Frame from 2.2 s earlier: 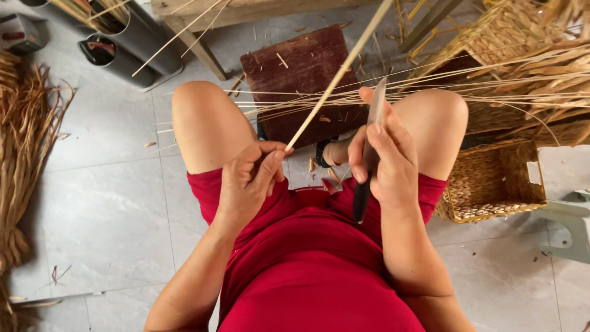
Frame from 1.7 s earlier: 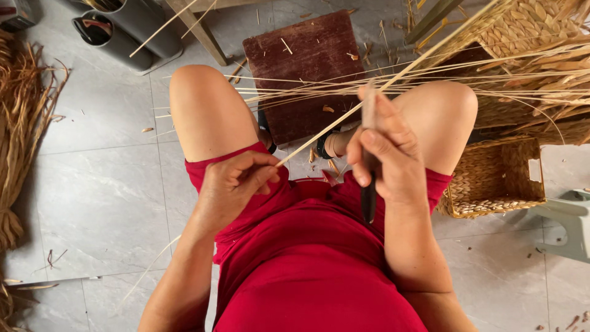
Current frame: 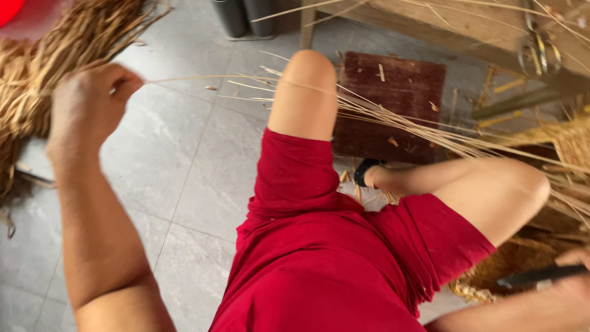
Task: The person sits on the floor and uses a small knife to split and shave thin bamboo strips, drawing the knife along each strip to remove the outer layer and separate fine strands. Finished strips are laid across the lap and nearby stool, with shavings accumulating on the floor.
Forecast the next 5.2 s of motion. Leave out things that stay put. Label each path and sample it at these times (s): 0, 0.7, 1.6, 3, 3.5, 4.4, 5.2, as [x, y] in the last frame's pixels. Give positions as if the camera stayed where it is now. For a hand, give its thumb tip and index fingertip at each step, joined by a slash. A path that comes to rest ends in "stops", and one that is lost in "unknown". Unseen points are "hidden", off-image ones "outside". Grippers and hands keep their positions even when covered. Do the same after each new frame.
small black-handled knife: hidden outside [401, 214] [399, 215] [419, 215] [412, 217] [525, 243]
long thin bamboo strip: [318, 89] [353, 179] [381, 176] [393, 181] [388, 196] [378, 192] [356, 191]
left hand: [143, 77]/[137, 80] [282, 172]/[292, 145] [350, 181]/[355, 179] [384, 184]/[395, 176] [370, 201]/[383, 192] [345, 196]/[356, 192] [289, 189]/[298, 187]

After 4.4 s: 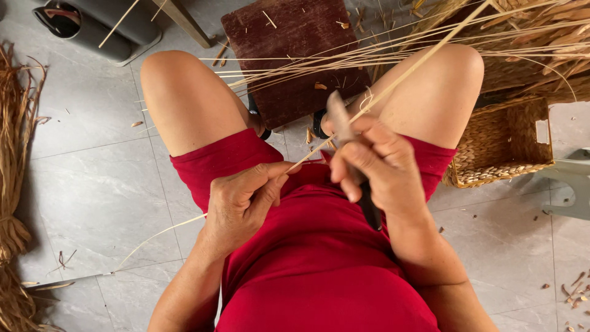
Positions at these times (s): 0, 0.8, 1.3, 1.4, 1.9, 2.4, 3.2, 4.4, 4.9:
small black-handled knife: [355, 160] [482, 121] [473, 129] [407, 152] [331, 175] [342, 168] [330, 175] [331, 177] [386, 145]
long thin bamboo strip: [312, 154] [301, 157] [276, 139] [282, 141] [300, 161] [306, 160] [307, 163] [306, 164] [311, 166]
left hand: [284, 175]/[293, 165] [235, 193]/[244, 185] [253, 171]/[264, 167] [261, 167]/[272, 165] [283, 177]/[295, 177] [284, 183]/[294, 181] [295, 175]/[299, 170] [287, 180]/[289, 176] [268, 191]/[273, 190]
right hand: [356, 144]/[347, 123] [512, 86]/[514, 74] [476, 109]/[499, 74] [404, 132]/[412, 88] [319, 168]/[303, 141] [333, 159]/[316, 136] [321, 166]/[306, 154] [323, 169]/[307, 146] [386, 130]/[379, 108]

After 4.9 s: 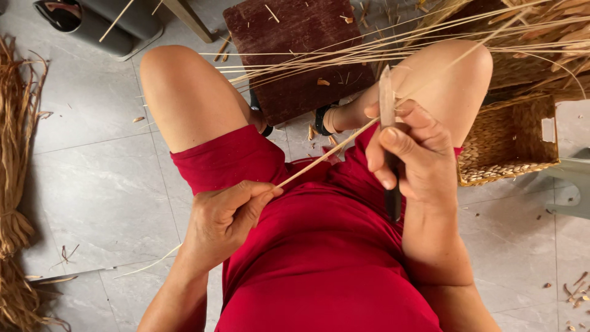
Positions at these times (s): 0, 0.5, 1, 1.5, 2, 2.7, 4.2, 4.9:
small black-handled knife: [390, 143] [356, 162] [451, 130] [362, 159] [491, 117] [337, 171] [453, 110] [365, 137]
long thin bamboo strip: [313, 163] [316, 162] [316, 174] [307, 158] [287, 148] [310, 153] [299, 155] [295, 142]
left hand: [270, 189]/[275, 188] [271, 192]/[275, 191] [250, 206]/[254, 200] [255, 189]/[260, 188] [232, 190]/[238, 188] [287, 170]/[288, 165] [256, 181]/[262, 176] [270, 162]/[276, 155]
right hand: [390, 127]/[383, 105] [350, 150]/[335, 136] [464, 106]/[450, 101] [358, 155]/[347, 121] [512, 88]/[505, 72] [332, 158]/[311, 141] [471, 70]/[463, 70] [352, 134]/[339, 112]

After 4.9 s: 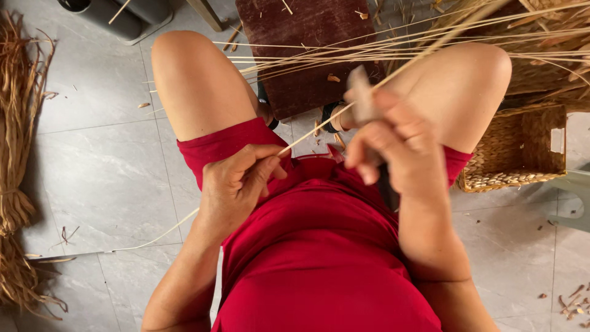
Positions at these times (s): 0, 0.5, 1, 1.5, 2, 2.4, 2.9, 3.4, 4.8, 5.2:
small black-handled knife: [373, 138] [340, 161] [345, 162] [475, 103] [381, 135] [355, 151] [342, 167] [332, 165] [344, 161] [426, 116]
long thin bamboo strip: [302, 138] [309, 147] [311, 149] [296, 140] [307, 142] [311, 147] [313, 144] [305, 148] stops
left hand: [275, 157]/[282, 150] [282, 165]/[289, 164] [280, 166]/[287, 165] [261, 167]/[270, 167] [284, 156]/[292, 152] [287, 162]/[294, 163] [293, 159]/[300, 156] [285, 161]/[288, 163] [293, 160]/[300, 160] [270, 167]/[279, 167]
right hand: [361, 134]/[348, 111] [339, 149]/[325, 134] [348, 152]/[333, 122] [478, 83]/[475, 55] [366, 132]/[353, 103] [356, 138]/[339, 122] [341, 152]/[326, 123] [329, 155]/[312, 130] [340, 147]/[324, 131] [427, 91]/[413, 72]

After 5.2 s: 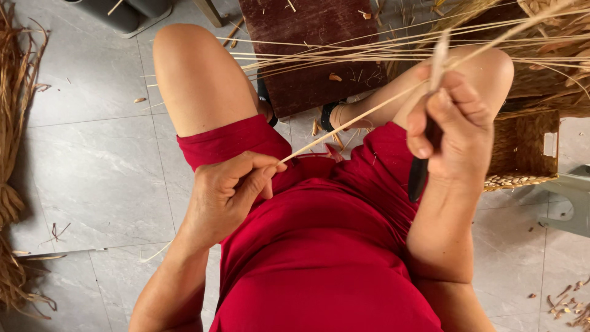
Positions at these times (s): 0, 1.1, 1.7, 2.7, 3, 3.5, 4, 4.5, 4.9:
small black-handled knife: [430, 117] [336, 160] [387, 137] [344, 164] [332, 165] [354, 151] [358, 149] [356, 148] [398, 132]
left hand: [273, 164]/[282, 165] [293, 152]/[291, 148] [284, 156]/[285, 153] [284, 154]/[288, 152] [289, 159]/[293, 159] [283, 168]/[287, 166] [282, 171]/[285, 166] [284, 165]/[288, 162] [269, 176]/[275, 174]
right hand: [432, 92]/[417, 73] [332, 147]/[316, 128] [389, 126]/[381, 89] [341, 157]/[327, 114] [327, 155]/[309, 135] [354, 138]/[338, 120] [358, 138]/[348, 116] [357, 136]/[346, 113] [401, 116]/[388, 100]

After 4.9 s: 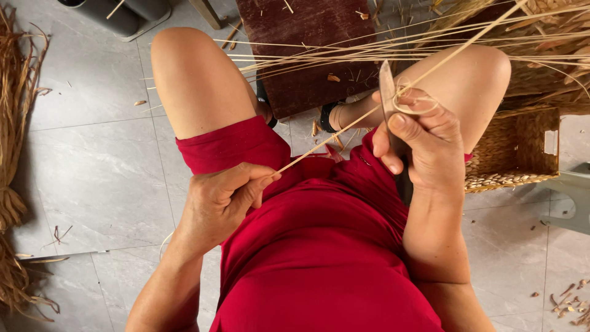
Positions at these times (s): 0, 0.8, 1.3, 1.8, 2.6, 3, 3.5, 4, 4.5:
small black-handled knife: [395, 132] [365, 143] [426, 120] [468, 107] [576, 173] [366, 161] [427, 138] [383, 137] [455, 125]
long thin bamboo strip: [313, 149] [322, 140] [314, 146] [310, 149] [261, 105] [332, 130] [308, 140] [319, 143] [318, 147]
left hand: [267, 177]/[273, 175] [290, 160]/[298, 158] [256, 174]/[262, 173] [231, 185]/[239, 180] [230, 145]/[240, 146] [299, 151]/[307, 151] [261, 165]/[268, 163] [288, 158]/[294, 155] [277, 165]/[284, 163]
right hand: [399, 115]/[385, 100] [362, 130]/[350, 136] [433, 103]/[418, 86] [483, 84]/[479, 62] [568, 154]/[574, 131] [370, 164]/[367, 119] [426, 122]/[429, 84] [377, 130]/[368, 112] [455, 110]/[454, 82]

